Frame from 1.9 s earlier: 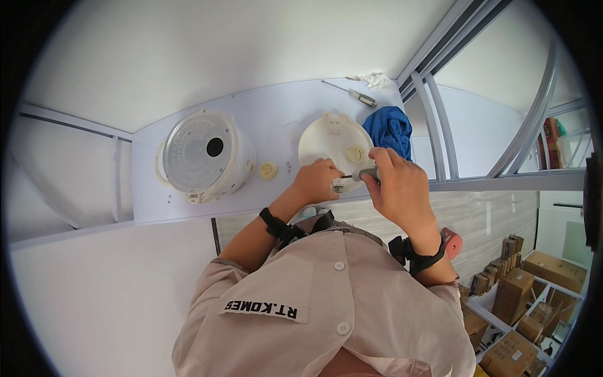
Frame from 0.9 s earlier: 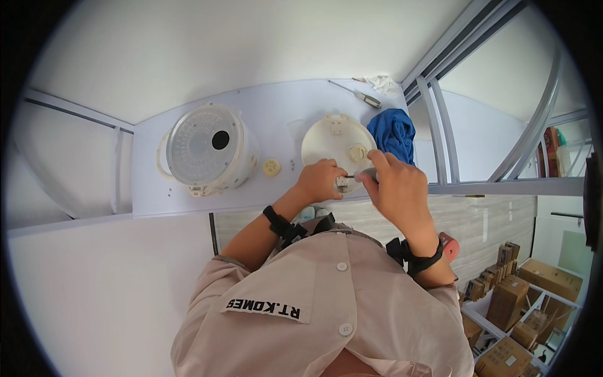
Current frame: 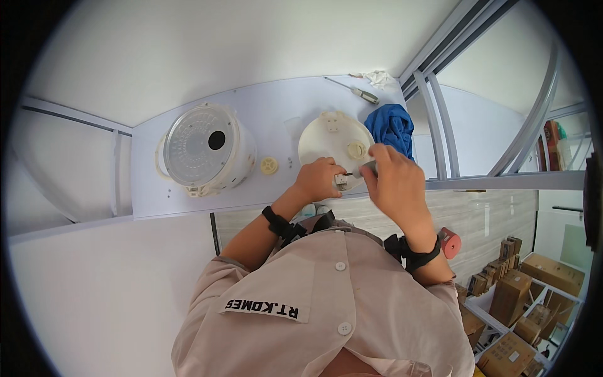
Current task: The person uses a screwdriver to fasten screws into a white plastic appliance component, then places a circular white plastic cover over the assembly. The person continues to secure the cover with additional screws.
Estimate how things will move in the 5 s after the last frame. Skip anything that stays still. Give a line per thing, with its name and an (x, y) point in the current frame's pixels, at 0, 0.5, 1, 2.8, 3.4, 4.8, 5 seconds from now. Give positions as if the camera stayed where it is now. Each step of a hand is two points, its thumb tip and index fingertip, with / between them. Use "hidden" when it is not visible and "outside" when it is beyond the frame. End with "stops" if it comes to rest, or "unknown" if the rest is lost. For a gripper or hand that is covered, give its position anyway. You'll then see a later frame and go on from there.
gray-handled screwdriver with black shaft: (364, 170) (367, 167) (364, 168) (363, 162) (327, 161) (386, 156) (389, 155)
small metal screw: hidden hidden hidden hidden (291, 164) (317, 144) (320, 144)
left hand: (338, 196)/(342, 176) (339, 195)/(342, 176) (339, 196)/(343, 176) (297, 166)/(294, 156) (292, 169)/(288, 164) (308, 144)/(313, 143) (312, 142)/(316, 142)
right hand: (362, 174)/(373, 157) (363, 173)/(372, 155) (360, 172)/(367, 154) (363, 168)/(371, 146) (331, 169)/(334, 146) (413, 165)/(423, 148) (413, 163)/(423, 147)

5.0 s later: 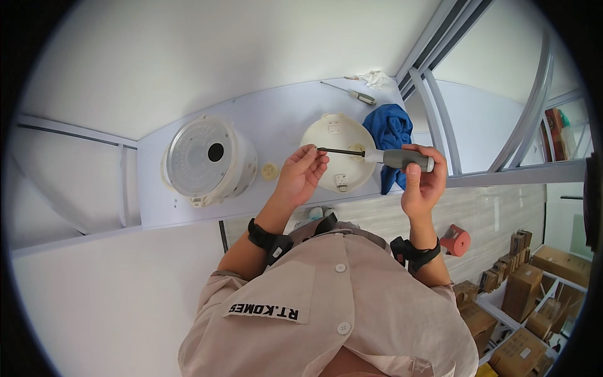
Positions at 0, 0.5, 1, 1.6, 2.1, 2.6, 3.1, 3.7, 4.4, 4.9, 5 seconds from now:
gray-handled screwdriver with black shaft: (384, 157) (384, 160) (378, 166) (359, 167) (355, 176) (358, 176) (368, 169) (367, 169) (372, 168) (369, 171) (367, 171)
left hand: (310, 148)/(314, 147) (316, 156)/(320, 157) (337, 192)/(339, 179) (333, 197)/(335, 179) (334, 196)/(336, 180) (338, 194)/(340, 175) (348, 194)/(344, 171) (348, 191)/(342, 173) (340, 195)/(336, 179) stops
right hand: (409, 164)/(419, 146) (409, 167)/(412, 148) (384, 167)/(390, 146) (362, 171)/(366, 150) (341, 184)/(360, 170) (351, 185)/(356, 160) (358, 176)/(371, 154) (366, 177)/(369, 155) (373, 173)/(380, 148) (370, 170)/(379, 147) (364, 178)/(373, 153)

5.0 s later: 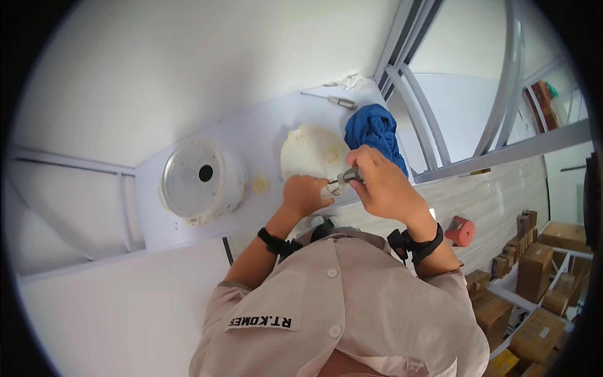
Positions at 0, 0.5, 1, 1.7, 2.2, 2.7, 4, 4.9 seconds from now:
gray-handled screwdriver with black shaft: (349, 175) (350, 176) (348, 175) (349, 176) (345, 178) (348, 176) (315, 176) (332, 169)
left hand: (331, 202)/(325, 186) (329, 204)/(324, 189) (329, 203)/(324, 188) (328, 203)/(323, 190) (329, 203)/(323, 190) (331, 200)/(327, 184) (287, 187)/(283, 180) (288, 178)/(286, 177)
right hand: (347, 182)/(351, 157) (351, 178)/(354, 159) (350, 178)/(352, 161) (350, 175)/(352, 155) (348, 180)/(350, 163) (349, 184)/(350, 165) (326, 184)/(320, 165) (340, 177)/(338, 159)

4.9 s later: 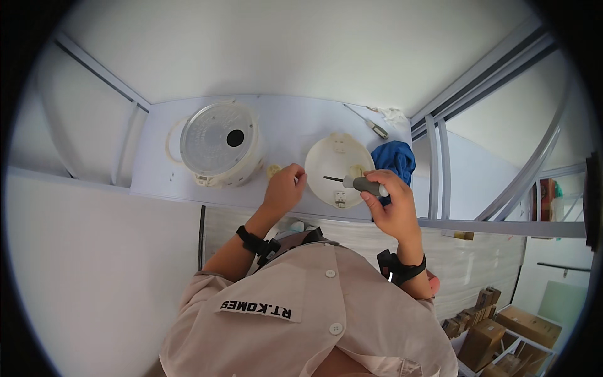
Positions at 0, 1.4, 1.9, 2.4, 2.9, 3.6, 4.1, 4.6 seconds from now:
gray-handled screwdriver with black shaft: (358, 184) (384, 192) (377, 197) (373, 193) (367, 193) (356, 204) (363, 197) (363, 196)
small metal screw: (297, 179) (341, 188) hidden hidden hidden hidden hidden hidden
left hand: (304, 176)/(302, 173) (339, 193)/(335, 188) (340, 212)/(339, 200) (334, 219)/(339, 198) (331, 216)/(337, 196) (329, 212)/(333, 198) (332, 211)/(336, 194) (335, 212)/(338, 192)
right hand: (362, 194)/(369, 177) (388, 198)/(400, 179) (377, 201)/(386, 184) (372, 197)/(382, 182) (365, 198)/(374, 183) (351, 211)/(355, 195) (353, 199)/(372, 186) (365, 207)/(370, 187)

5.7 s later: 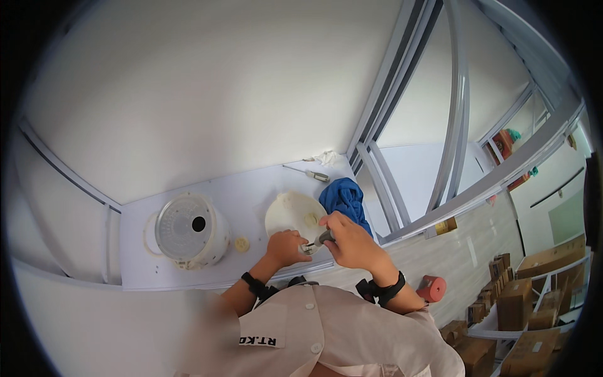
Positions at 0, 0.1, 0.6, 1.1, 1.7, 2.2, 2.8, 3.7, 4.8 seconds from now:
right hand: (320, 239)/(323, 220) (323, 239)/(327, 219) (330, 240)/(332, 214) (328, 235)/(329, 214) (320, 240)/(324, 219) (314, 250)/(310, 229) (315, 248)/(312, 233) (320, 239)/(321, 228) (316, 247)/(320, 235)

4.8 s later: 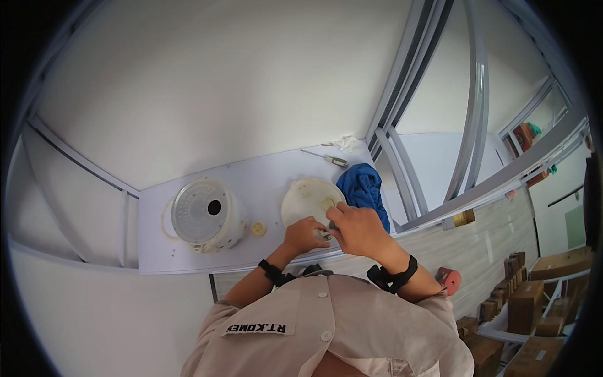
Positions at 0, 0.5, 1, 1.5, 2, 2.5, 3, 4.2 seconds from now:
gray-handled screwdriver with black shaft: (333, 227) (335, 224) (347, 212) (361, 210) (347, 213) (354, 206) (355, 208) (343, 218)
left hand: (328, 247)/(323, 232) (327, 246)/(322, 232) (323, 240)/(318, 222) (281, 210)/(276, 195) (292, 223)/(277, 198) (281, 228)/(273, 223) (298, 243)/(292, 233) (278, 230)/(273, 222)
right hand: (331, 233)/(335, 220) (331, 229)/(338, 218) (344, 220)/(349, 202) (358, 216)/(364, 201) (347, 219)/(351, 205) (353, 211)/(357, 197) (353, 214)/(358, 198) (343, 223)/(348, 208)

